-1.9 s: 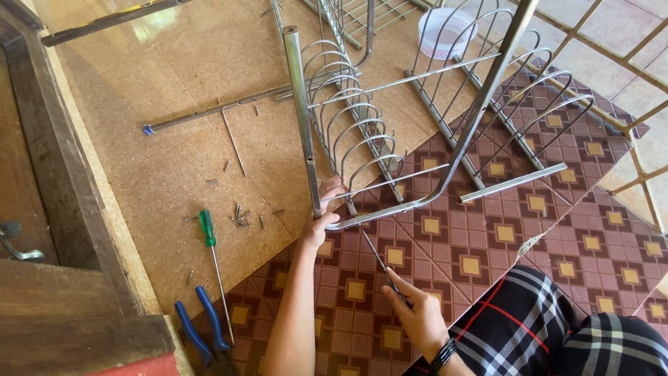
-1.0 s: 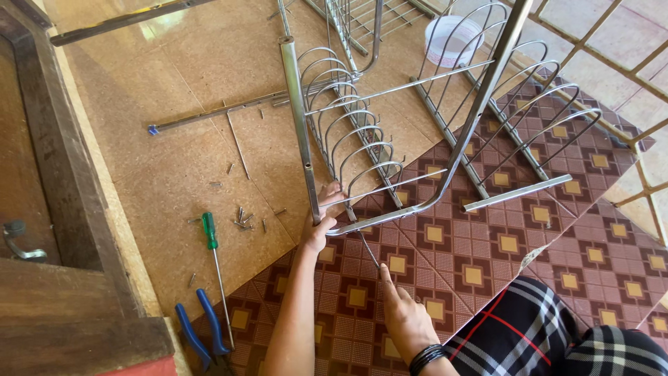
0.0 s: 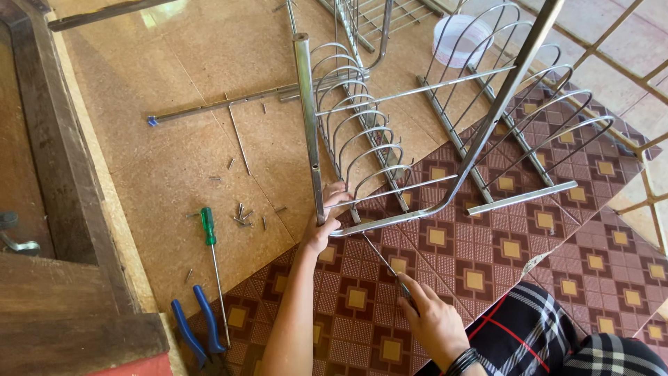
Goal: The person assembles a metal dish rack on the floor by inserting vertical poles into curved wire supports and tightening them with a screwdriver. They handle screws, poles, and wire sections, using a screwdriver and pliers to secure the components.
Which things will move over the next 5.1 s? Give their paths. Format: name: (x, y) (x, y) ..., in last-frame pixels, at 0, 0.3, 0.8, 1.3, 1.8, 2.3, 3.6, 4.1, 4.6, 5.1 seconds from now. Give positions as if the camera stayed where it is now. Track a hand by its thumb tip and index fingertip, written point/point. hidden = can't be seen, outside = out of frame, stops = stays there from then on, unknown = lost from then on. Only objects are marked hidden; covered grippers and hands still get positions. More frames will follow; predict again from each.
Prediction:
chrome dish rack frame with wire loops: (374, 138) (373, 136) (373, 138) (373, 136) (381, 135) (375, 140) (336, 128) (329, 134) stops
black-handled screwdriver: (399, 280) (392, 274) (393, 274) (394, 274) (430, 225) (430, 169) (388, 167) (413, 235) (396, 286) (396, 289)
left hand: (337, 226)/(350, 203) (337, 226)/(348, 201) (339, 225)/(350, 200) (338, 224)/(350, 197) (355, 219)/(350, 187) (340, 228)/(342, 174) (312, 199)/(372, 178) (310, 197)/(369, 177) (308, 198)/(364, 177) (308, 195)/(363, 176)
right hand: (402, 302)/(403, 271) (396, 300)/(398, 268) (399, 300)/(401, 268) (399, 295)/(397, 273) (395, 245)/(423, 243) (367, 203)/(438, 170) (342, 211)/(395, 176) (405, 255)/(416, 227) (407, 311)/(404, 279) (406, 311)/(400, 278)

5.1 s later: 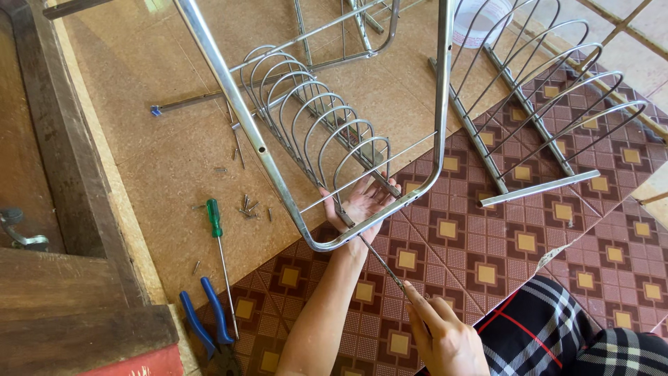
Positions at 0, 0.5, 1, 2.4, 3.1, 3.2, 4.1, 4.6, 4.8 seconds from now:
right hand: (413, 312)/(407, 278) (409, 308)/(405, 282) (399, 310)/(403, 278) (407, 314)/(399, 275) (402, 311)/(396, 275) (406, 308)/(403, 278) (405, 319)/(403, 282) (404, 317)/(400, 285) (408, 305)/(392, 296)

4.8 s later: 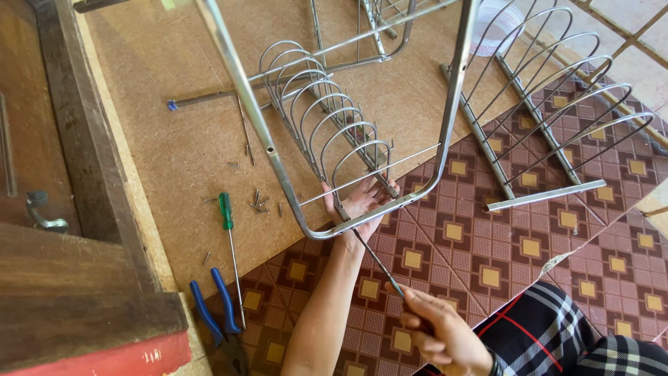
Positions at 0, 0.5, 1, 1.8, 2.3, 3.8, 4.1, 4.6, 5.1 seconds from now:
black-handled screwdriver: (397, 286) (408, 293) (391, 283) (399, 288) (393, 277) (385, 273) (393, 280) (376, 266) (379, 257)
right hand: (408, 299)/(393, 291) (404, 305)/(409, 289) (392, 302)/(399, 281) (414, 284)/(389, 284) (393, 296)/(400, 282) (387, 287)/(388, 276) (392, 278)/(380, 280) (376, 269)/(378, 268) (380, 265)/(387, 268)

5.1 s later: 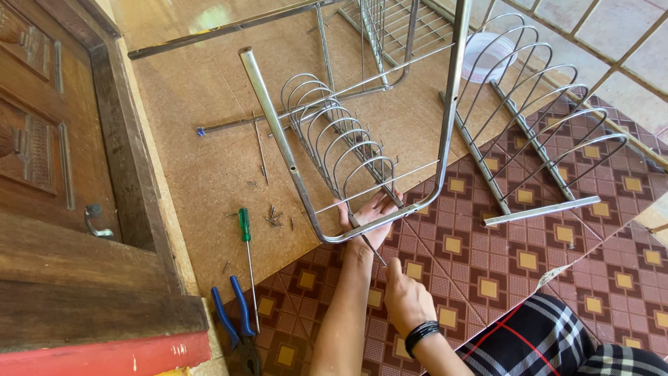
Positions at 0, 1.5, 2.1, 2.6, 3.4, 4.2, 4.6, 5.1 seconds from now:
black-handled screwdriver: (384, 263) (461, 228) (438, 253) (444, 257) (418, 268) (441, 202) (440, 190) (447, 236)
left hand: (330, 201)/(388, 190) (324, 207)/(376, 194) (317, 210)/(381, 187) (331, 204)/(385, 190) (329, 196)/(380, 197) (324, 202)/(379, 198) (326, 205)/(382, 196) (326, 197)/(379, 189)
right hand: (385, 270)/(391, 273) (454, 240)/(465, 226) (432, 263)/(437, 250) (440, 270)/(447, 267) (417, 282)/(427, 273) (417, 211)/(430, 220) (420, 201)/(427, 210) (435, 240)/(432, 251)

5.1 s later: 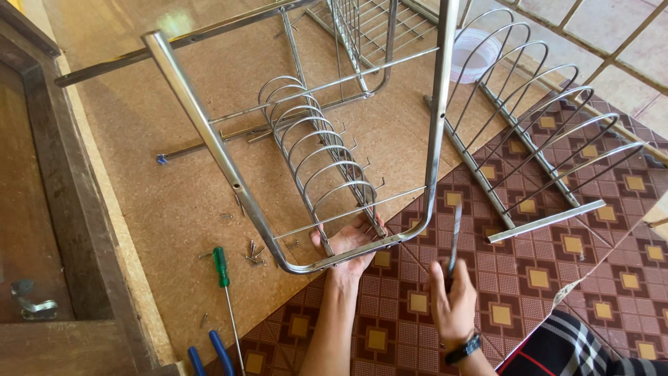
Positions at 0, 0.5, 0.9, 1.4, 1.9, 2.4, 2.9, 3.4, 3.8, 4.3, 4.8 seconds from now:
black-handled screwdriver: (453, 258) (424, 301) (424, 302) (421, 303) (423, 306) (421, 303) (410, 300) (419, 284) (418, 290) (417, 290) (431, 307)
right hand: (440, 264)/(437, 275) (430, 320)/(433, 309) (430, 321)/(433, 302) (425, 321)/(426, 303) (427, 321)/(418, 304) (432, 312)/(426, 310) (417, 319)/(418, 300) (442, 329)/(425, 279) (432, 337)/(425, 292) (427, 335)/(423, 291) (434, 317)/(421, 293)

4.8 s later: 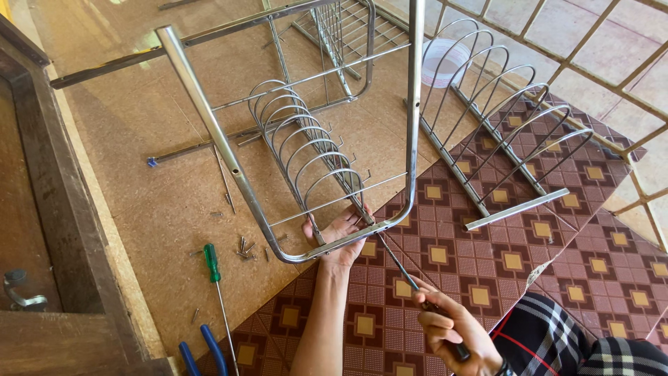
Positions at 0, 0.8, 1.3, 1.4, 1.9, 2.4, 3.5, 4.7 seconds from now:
black-handled screwdriver: (417, 290) (411, 287) (404, 277) (403, 280) (404, 270) (403, 271) (413, 288) (399, 242)
right hand: (421, 298)/(408, 279) (410, 297)/(402, 290) (406, 291)/(410, 284) (401, 290)/(399, 289) (409, 280)/(416, 281) (412, 287)/(416, 273) (413, 274)/(409, 284) (405, 255)/(408, 255)

